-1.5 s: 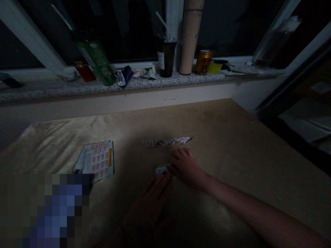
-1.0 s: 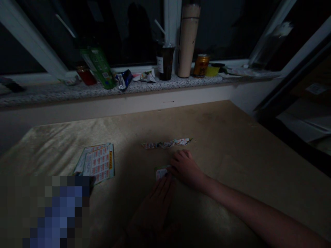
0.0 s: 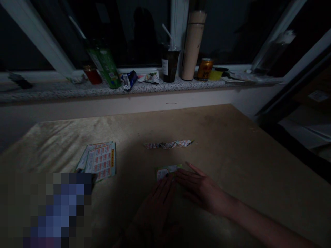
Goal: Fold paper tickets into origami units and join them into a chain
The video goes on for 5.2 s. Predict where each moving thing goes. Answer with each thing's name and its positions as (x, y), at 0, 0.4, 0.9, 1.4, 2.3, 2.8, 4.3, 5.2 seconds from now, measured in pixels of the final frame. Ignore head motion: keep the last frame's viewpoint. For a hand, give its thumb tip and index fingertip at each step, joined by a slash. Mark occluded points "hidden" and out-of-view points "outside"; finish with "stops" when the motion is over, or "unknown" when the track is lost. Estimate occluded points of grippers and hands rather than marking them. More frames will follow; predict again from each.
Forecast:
green and white folded paper ticket: (169, 172) (167, 172) (168, 172) (168, 173) (168, 174) (171, 172) (176, 183) (176, 184)
left hand: (180, 224)/(177, 184) (179, 226)/(177, 184) (178, 226)/(177, 184) (177, 225)/(175, 186) (177, 223)/(175, 188) (172, 189)/(174, 176) (166, 184)/(172, 180) (176, 204)/(179, 178)
right hand: (185, 193)/(173, 179) (184, 191)/(175, 176) (187, 182)/(180, 172) (186, 181)/(179, 171) (183, 193)/(172, 184) (182, 189)/(172, 182) (183, 179)/(187, 185) (184, 190)/(177, 178)

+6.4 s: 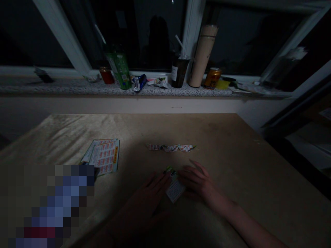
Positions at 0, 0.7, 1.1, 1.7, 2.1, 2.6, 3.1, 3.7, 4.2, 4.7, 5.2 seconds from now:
green and white folded paper ticket: (174, 186) (169, 181) (166, 179) (166, 180) (165, 178) (165, 178) (165, 179) (165, 175) (165, 176) (169, 174) (168, 175)
left hand: (167, 212)/(174, 181) (167, 211)/(170, 190) (167, 213)/(171, 183) (178, 225)/(180, 192) (176, 228)/(171, 188) (177, 229)/(172, 187) (173, 229)/(166, 189) (173, 224)/(171, 185) (174, 225)/(171, 185) (173, 222)/(173, 187) (168, 225)/(171, 190)
right hand: (184, 191)/(177, 181) (171, 176)/(172, 178) (170, 173)/(168, 173) (171, 172)/(168, 174) (170, 172)/(168, 174) (171, 172)/(168, 174) (170, 171)/(167, 173) (171, 172)/(167, 173) (172, 173)/(169, 171) (176, 209)/(169, 187) (178, 208)/(169, 188)

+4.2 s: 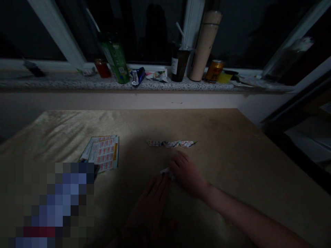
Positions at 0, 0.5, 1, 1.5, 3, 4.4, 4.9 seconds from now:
left hand: (176, 220)/(172, 180) (175, 216)/(174, 183) (171, 219)/(173, 185) (174, 221)/(171, 183) (177, 220)/(177, 185) (164, 199)/(171, 175) (167, 205)/(176, 180)
right hand: (173, 169)/(170, 167) (177, 204)/(171, 182) (180, 203)/(170, 183) (182, 198)/(176, 180) (181, 197)/(174, 183) (176, 191)/(167, 175) (180, 181)/(173, 172)

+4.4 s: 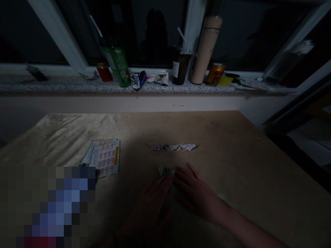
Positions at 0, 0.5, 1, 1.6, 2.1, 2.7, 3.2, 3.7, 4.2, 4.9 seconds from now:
green and white folded paper ticket: (167, 172) (169, 177) (170, 182) (172, 180) (170, 178) stops
left hand: (167, 206)/(173, 180) (169, 211)/(179, 185) (166, 219)/(171, 182) (170, 227)/(174, 187) (172, 228)/(175, 186) (171, 229)/(175, 188) (169, 223)/(176, 186) (170, 226)/(177, 189) (171, 230)/(173, 190) (170, 231)/(173, 191)
right hand: (179, 197)/(170, 180) (183, 186)/(175, 177) (182, 193)/(176, 188) (184, 191)/(180, 186) (176, 174)/(179, 177) (175, 173)/(177, 174) (174, 175)/(178, 176) (175, 175)/(178, 177) (174, 174)/(176, 174) (174, 174)/(175, 173)

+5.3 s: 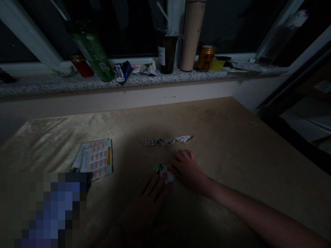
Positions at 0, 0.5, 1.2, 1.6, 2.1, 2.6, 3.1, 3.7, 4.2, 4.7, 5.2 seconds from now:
right hand: (170, 167)/(172, 167) (170, 167)/(172, 167) (180, 200)/(171, 179) (182, 193)/(175, 175) (183, 189)/(175, 174) (185, 186)/(177, 169) (183, 193)/(172, 177) (183, 196)/(170, 181) (183, 204)/(169, 186) (184, 204)/(170, 185) (186, 190)/(173, 173)

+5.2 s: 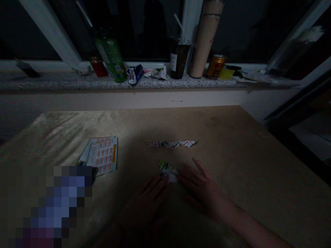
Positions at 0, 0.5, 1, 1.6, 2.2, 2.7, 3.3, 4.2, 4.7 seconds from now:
green and white folded paper ticket: (169, 172) (171, 181) (170, 182) (170, 184) (173, 181) (175, 183) (171, 179) stops
left hand: (166, 216)/(172, 184) (166, 208)/(169, 178) (160, 190)/(172, 178) (175, 200)/(171, 183) (171, 183)/(169, 181) (170, 179)/(171, 174) (186, 232)/(180, 189) (183, 230)/(180, 184) (181, 228)/(180, 186)
right hand: (187, 195)/(176, 177) (183, 225)/(169, 203) (185, 192)/(175, 183) (183, 192)/(175, 186) (176, 188)/(179, 181) (177, 177)/(180, 180) (181, 177)/(181, 180) (181, 178)/(171, 173) (181, 182)/(171, 172)

